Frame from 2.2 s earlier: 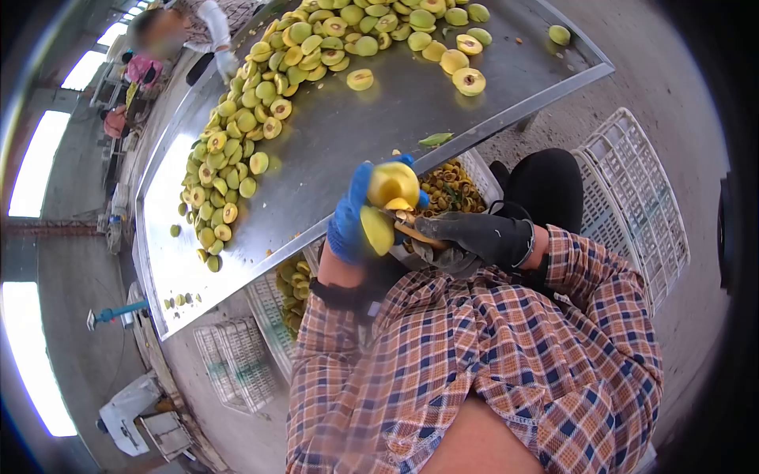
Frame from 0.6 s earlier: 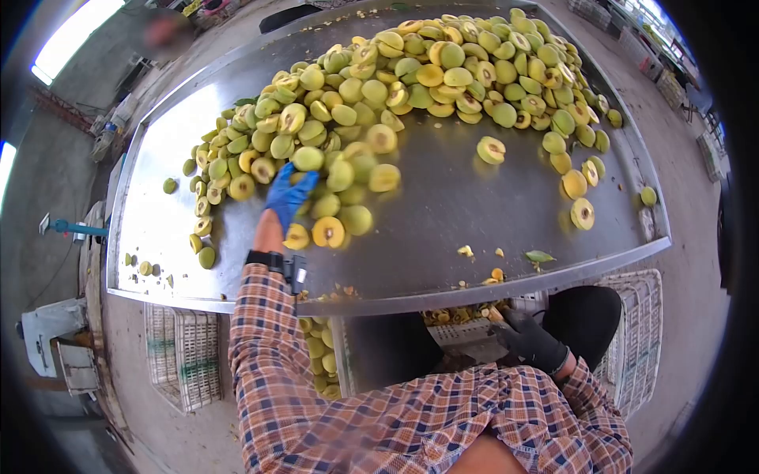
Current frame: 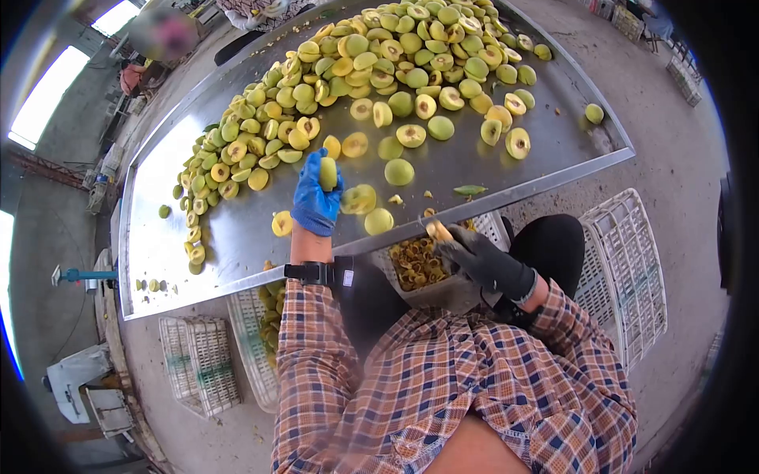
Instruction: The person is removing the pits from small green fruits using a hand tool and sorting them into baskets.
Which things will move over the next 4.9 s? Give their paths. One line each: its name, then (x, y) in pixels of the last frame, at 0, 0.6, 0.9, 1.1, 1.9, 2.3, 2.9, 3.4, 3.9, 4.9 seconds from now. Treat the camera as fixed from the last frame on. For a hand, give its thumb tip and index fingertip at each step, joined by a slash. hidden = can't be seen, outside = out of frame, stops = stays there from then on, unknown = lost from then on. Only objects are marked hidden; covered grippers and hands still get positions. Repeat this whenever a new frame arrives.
wooden-handled pitting tool: (436, 230) (430, 240) (433, 239) (433, 247) (437, 253) (430, 255) (428, 269) (444, 256) (431, 238) (433, 273)
green fruit half: (327, 173) (404, 223) (421, 228) (414, 232) (416, 240) (415, 238) (428, 243) (409, 250) (393, 257) (403, 291)
green fruit half: (358, 199) (358, 199) (358, 199) (358, 199) (358, 199) (358, 199) (358, 199) (367, 195) (400, 219) (414, 256)
left hand: (323, 158)/(327, 151) (387, 200)/(415, 189) (427, 220)/(431, 194) (379, 199)/(420, 189) (395, 201)/(438, 215) (396, 212)/(426, 200) (414, 194)/(436, 218) (377, 202)/(363, 171) (383, 206)/(393, 189) (400, 237)/(426, 229)
right hand: (446, 253)/(442, 248) (433, 257)/(423, 251) (433, 279)/(424, 256) (439, 265)/(431, 251) (447, 267)/(443, 245) (438, 267)/(422, 265) (436, 269)/(434, 297) (449, 260)/(443, 279) (435, 252)/(426, 251) (442, 281)/(428, 282)

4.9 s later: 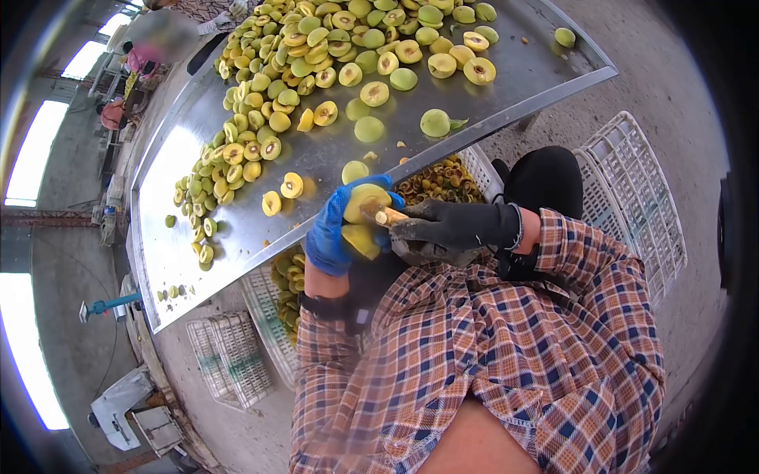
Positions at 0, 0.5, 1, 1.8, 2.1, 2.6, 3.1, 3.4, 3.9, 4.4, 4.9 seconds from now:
wooden-handled pitting tool: (393, 218) (402, 213) (429, 193) (418, 214) (406, 211) (359, 210) (395, 223) (415, 205) (384, 192) (395, 193) (386, 200)
green fruit half: (361, 241) (373, 227) (308, 254) hidden hidden hidden hidden hidden hidden hidden hidden
green fruit half: (366, 204) (385, 190) (295, 224) hidden hidden hidden hidden hidden hidden hidden hidden
yellow fruit half: (272, 203) (272, 203) (272, 203) (272, 203) (276, 194) (337, 201) (323, 195) (334, 201) (352, 211) (358, 217) (379, 221)
green fruit half: (355, 173) (355, 173) (355, 173) (355, 173) (355, 173) (355, 173) (355, 173) (346, 166) (358, 180) (367, 189) (368, 185)
left hand: (343, 187)/(377, 175) (376, 181)/(398, 174) (278, 222)/(300, 205) (260, 203)/(250, 196) (271, 185)/(275, 179) (323, 184)/(333, 177) (308, 161)/(325, 175) (359, 165)/(344, 152) (329, 170)/(357, 162) (348, 176)/(365, 165) (344, 174)/(367, 162)
right hand: (399, 224)/(393, 229) (412, 224)/(413, 239) (428, 214)/(423, 215) (420, 218)/(422, 217) (413, 221)/(415, 222) (365, 221)/(366, 227) (396, 226)/(399, 239) (420, 211)/(422, 219) (389, 206)/(382, 206) (403, 210)/(398, 192) (395, 210)/(390, 215)

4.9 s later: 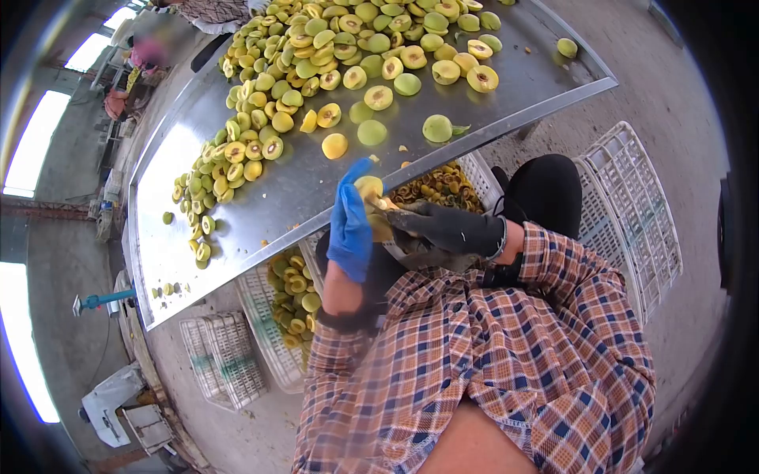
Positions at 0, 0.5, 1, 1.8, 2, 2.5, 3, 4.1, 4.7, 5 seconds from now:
wooden-handled pitting tool: (387, 206) (390, 232) (407, 208) (383, 179) (384, 185) (387, 193) (392, 192) (390, 209) (417, 195) (425, 178)
yellow fruit half: (379, 226) (349, 229) hidden hidden hidden hidden hidden hidden hidden hidden
green fruit half: (369, 191) (351, 191) hidden hidden hidden hidden hidden hidden hidden hidden
yellow fruit half: (334, 146) (334, 146) (334, 146) (358, 166) (359, 177) (366, 181) (365, 180) (374, 189) (361, 170) (357, 164)
left hand: (346, 179)/(369, 167) (341, 179)/(371, 173) (234, 259)/(247, 256) (359, 159)/(360, 134) (371, 172)/(365, 143) (346, 165)/(366, 152) (355, 161)/(362, 137) (337, 154)/(384, 180) (362, 131)/(354, 118) (365, 123)/(371, 122)
right hand: (395, 216)/(390, 221) (404, 223)/(412, 252) (420, 220)/(414, 219) (386, 198)/(377, 197) (384, 198)/(375, 198) (391, 206)/(387, 228) (394, 205)/(385, 210) (397, 216)/(397, 237) (425, 215)/(426, 228) (428, 190)/(419, 202)

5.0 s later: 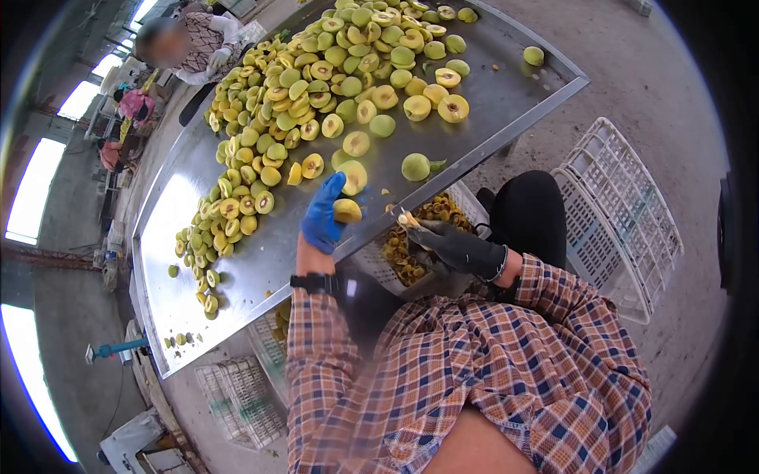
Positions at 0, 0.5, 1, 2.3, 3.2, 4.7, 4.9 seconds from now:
wooden-handled pitting tool: (409, 220) (390, 229) (396, 242) (384, 258) (386, 267) (404, 251) (403, 258)
yellow fruit half: (346, 211) (366, 249) (371, 269) (372, 288) (349, 276) hidden hidden
green fruit half: (351, 178) (367, 216) (377, 234) (369, 238) (351, 236) hidden hidden
left hand: (348, 174)/(353, 170) (340, 206)/(368, 192) (357, 217)/(379, 216) (343, 232)/(364, 220) (325, 233)/(356, 229) (274, 236)/(260, 223) (291, 229)/(276, 214)
right hand: (413, 232)/(406, 243) (397, 246)/(386, 229) (402, 254)/(404, 238) (381, 268)/(377, 275) (392, 282)/(392, 291) (419, 273)/(408, 260) (428, 278)/(405, 265)

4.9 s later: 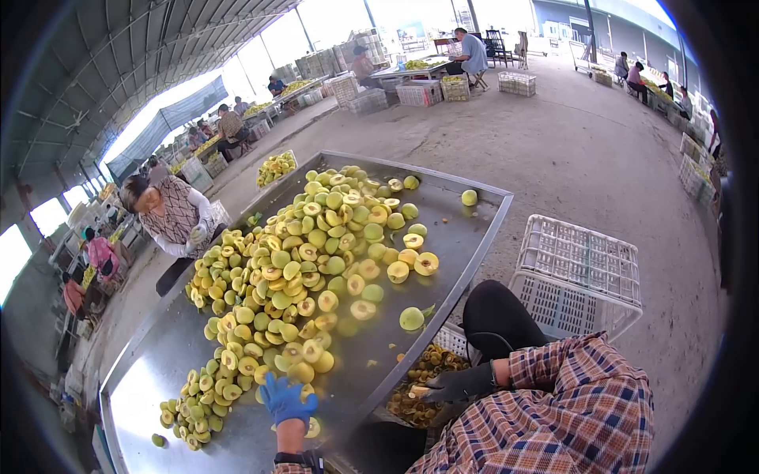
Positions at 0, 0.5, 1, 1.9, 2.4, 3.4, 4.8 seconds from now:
wooden-handled pitting tool: (421, 391) (378, 379) (391, 376) (412, 394) (422, 393) (422, 343) (429, 376)
yellow fruit half: hidden (342, 386) (369, 380) (394, 385) (402, 378) (377, 354) (399, 380)
yellow-green fruit half: (363, 309) (363, 309) (363, 309) (363, 309) (363, 309) (376, 332) (388, 358)
left hand: (310, 394)/(292, 382) (312, 390)/(315, 373) (375, 379)/(358, 357) (359, 369)/(390, 366) (373, 353)/(399, 361) (377, 332)/(367, 329) (379, 354)/(391, 346)
right hand: (449, 398)/(426, 396) (396, 392)/(381, 383) (407, 389)/(392, 384) (424, 396)/(419, 407) (422, 383)/(429, 402) (431, 345)/(426, 360) (430, 371)/(419, 384)

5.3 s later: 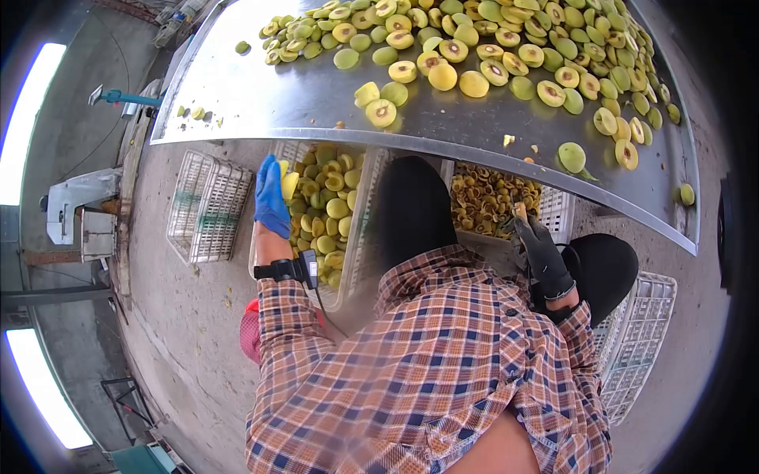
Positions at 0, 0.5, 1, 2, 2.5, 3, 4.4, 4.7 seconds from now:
wooden-handled pitting tool: (521, 214) (522, 211) (503, 170) (506, 214) (526, 194) (532, 200) (523, 207) (531, 201)
green fruit half: (381, 113) (383, 114) (478, 131) (519, 177) (477, 146) (444, 125) (492, 196) (491, 196)
yellow-green fruit half: (366, 94) (366, 94) (366, 94) (366, 94) (411, 73) (458, 96) (515, 167) (513, 173)
left hand: (284, 164)/(278, 148) (390, 104)/(373, 66) (455, 87)/(478, 99) (536, 118)/(520, 172) (429, 79)/(425, 77) (451, 83)/(462, 86) (516, 173)/(520, 150) (518, 171)/(521, 150)
right hand: (517, 225)/(514, 217) (524, 220)/(516, 218) (505, 203)/(496, 188) (512, 205)/(487, 221) (523, 197)/(510, 212) (545, 199)/(522, 205) (531, 220)/(511, 208) (543, 217)/(520, 217)

